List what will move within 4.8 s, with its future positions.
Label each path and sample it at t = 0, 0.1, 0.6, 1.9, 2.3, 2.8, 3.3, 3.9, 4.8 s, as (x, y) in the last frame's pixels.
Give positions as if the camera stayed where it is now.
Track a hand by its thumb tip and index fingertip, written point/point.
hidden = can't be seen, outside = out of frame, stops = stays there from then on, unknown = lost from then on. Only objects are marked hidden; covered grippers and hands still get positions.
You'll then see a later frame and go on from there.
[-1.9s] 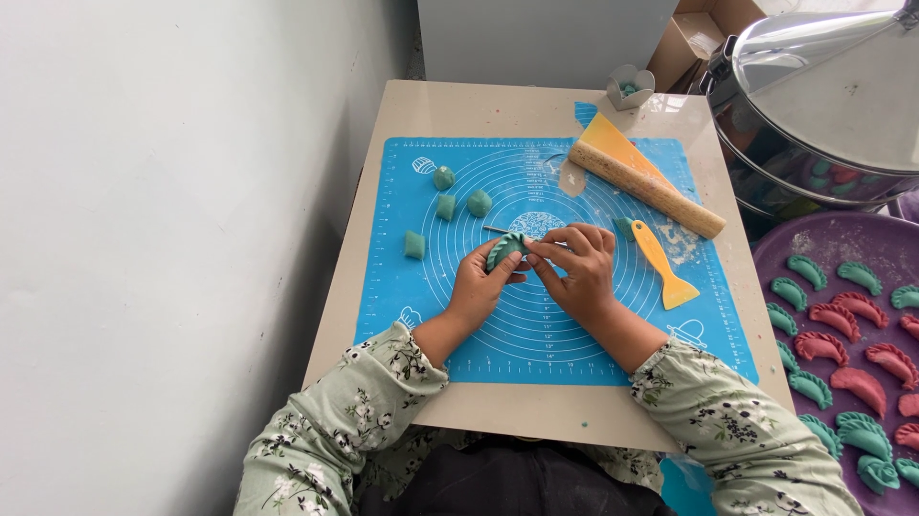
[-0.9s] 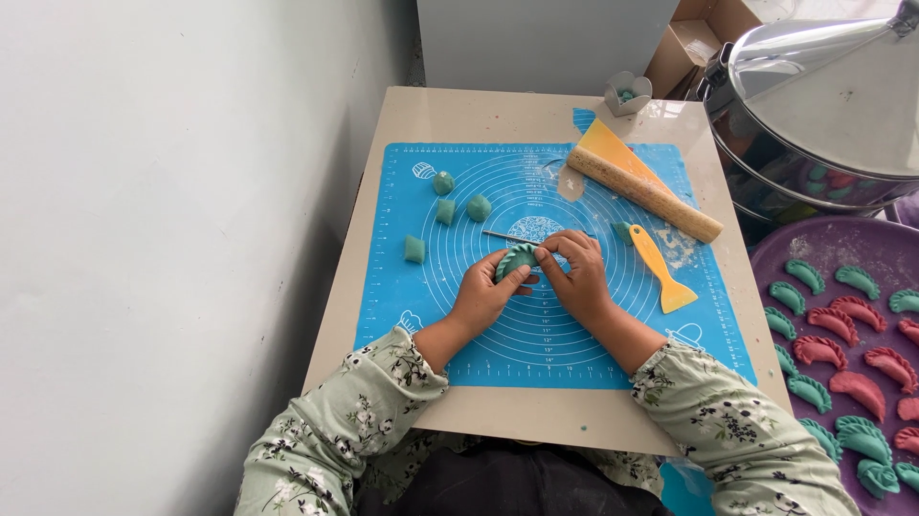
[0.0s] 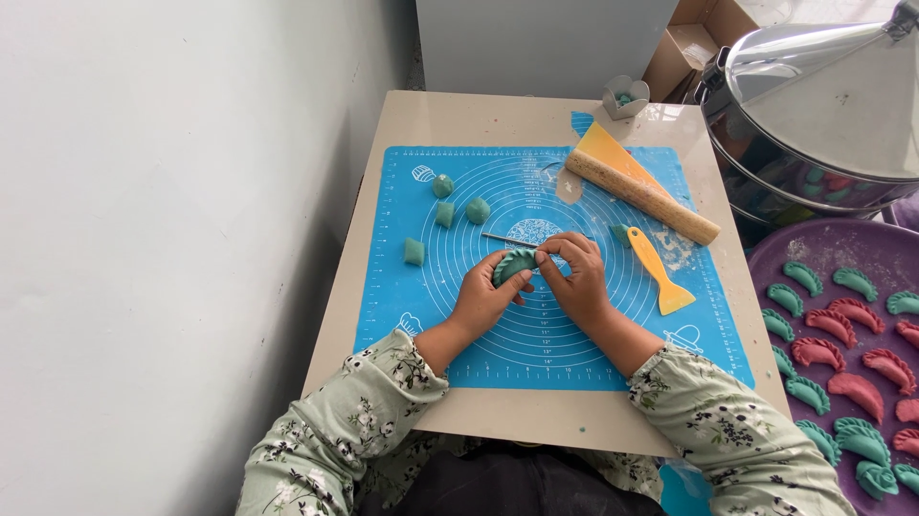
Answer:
right hand: (543, 249)/(535, 249) (548, 246)/(535, 246) (544, 248)/(535, 249) (530, 254)/(532, 253) (534, 256)/(533, 256) (536, 249)/(532, 251) (537, 247)/(534, 249) (539, 248)/(544, 248) (527, 259)/(527, 260)

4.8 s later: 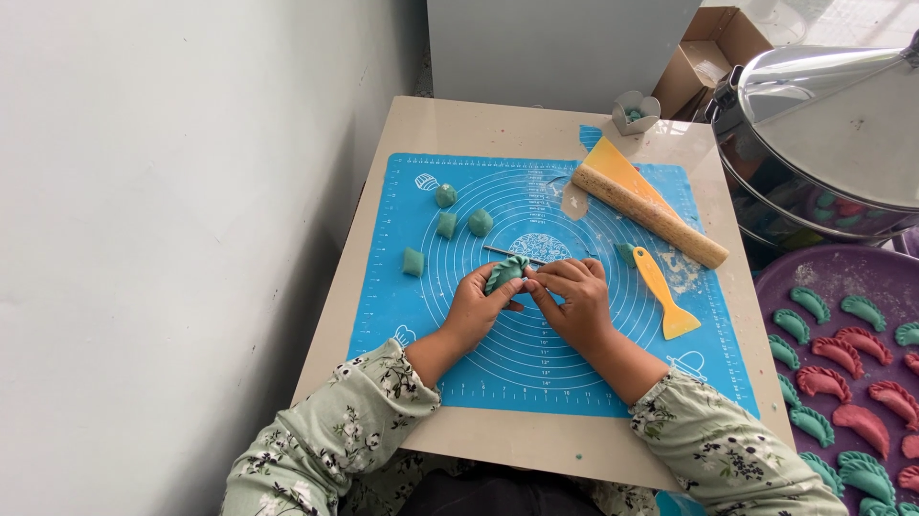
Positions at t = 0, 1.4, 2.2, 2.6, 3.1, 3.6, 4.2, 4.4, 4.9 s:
left hand: (520, 279)/(521, 266) (525, 288)/(507, 249) (523, 289)/(505, 252) (523, 288)/(505, 256) (524, 287)/(506, 256) (520, 286)/(502, 255) (518, 274)/(516, 264) stops
right hand: (528, 278)/(528, 278) (538, 272)/(539, 269) (539, 273)/(537, 267) (539, 273)/(535, 271) (545, 271)/(540, 270) (542, 270)/(540, 265) (582, 249)/(592, 248) (628, 261)/(658, 265) (637, 283)/(665, 263)

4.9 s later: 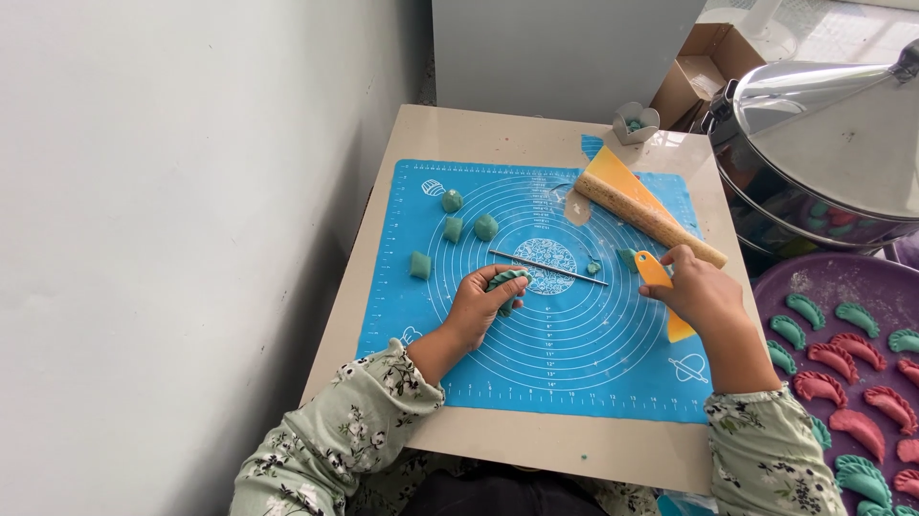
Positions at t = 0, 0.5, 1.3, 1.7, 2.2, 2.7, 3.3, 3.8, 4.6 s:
green crimped dumpling: (507, 285) (521, 311) (524, 319) (526, 321) (527, 322) (526, 323) (525, 319) (526, 317) (525, 309)
small yellow plastic spatula: (665, 297) (617, 278) (600, 302) (596, 302) (586, 301) (578, 303) (577, 313) (577, 310) (586, 305)
left hand: (525, 279)/(526, 271) (529, 284)/(535, 286) (530, 289)/(537, 295) (531, 292)/(540, 297) (530, 294)/(541, 295) (531, 293)/(542, 297) (528, 290)/(541, 293) (530, 292)/(543, 292) (528, 289)/(540, 281)
right hand: (640, 288)/(667, 269) (624, 267)/(619, 256) (581, 308)/(618, 275) (573, 311)/(590, 287) (562, 307)/(579, 286) (559, 308)/(573, 290) (553, 319)/(567, 307) (557, 313)/(566, 299) (568, 284)/(594, 239)

